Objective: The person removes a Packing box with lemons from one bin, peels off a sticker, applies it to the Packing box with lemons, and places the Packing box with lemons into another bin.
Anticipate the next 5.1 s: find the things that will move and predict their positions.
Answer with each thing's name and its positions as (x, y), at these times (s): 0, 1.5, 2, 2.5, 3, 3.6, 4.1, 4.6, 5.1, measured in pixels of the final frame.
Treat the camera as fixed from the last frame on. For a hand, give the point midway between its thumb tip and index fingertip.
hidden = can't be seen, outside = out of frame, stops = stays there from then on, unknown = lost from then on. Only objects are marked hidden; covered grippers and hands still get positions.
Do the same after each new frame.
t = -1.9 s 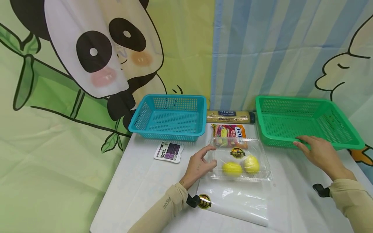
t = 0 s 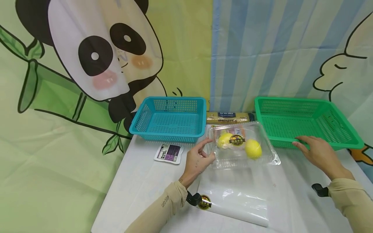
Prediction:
clear plastic box with two lemons: (242, 145) (259, 122) (264, 117) (273, 113) (281, 110) (288, 110) (295, 111) (298, 114) (299, 117)
left hand: (212, 147) (226, 123) (233, 116) (243, 111) (252, 109) (260, 109) (268, 109) (272, 112) (275, 114)

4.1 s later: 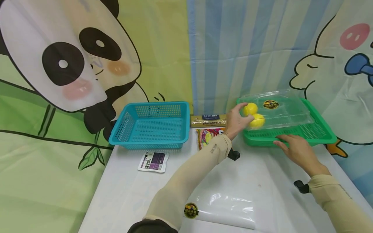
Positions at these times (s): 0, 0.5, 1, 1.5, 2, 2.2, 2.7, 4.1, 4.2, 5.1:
clear plastic box with two lemons: (274, 111) (277, 114) (279, 116) (280, 117) (280, 118) (281, 119) (280, 120) stops
left hand: (249, 110) (253, 112) (257, 114) (260, 115) (261, 116) (262, 116) (262, 118) (261, 119) (261, 119) (261, 116)

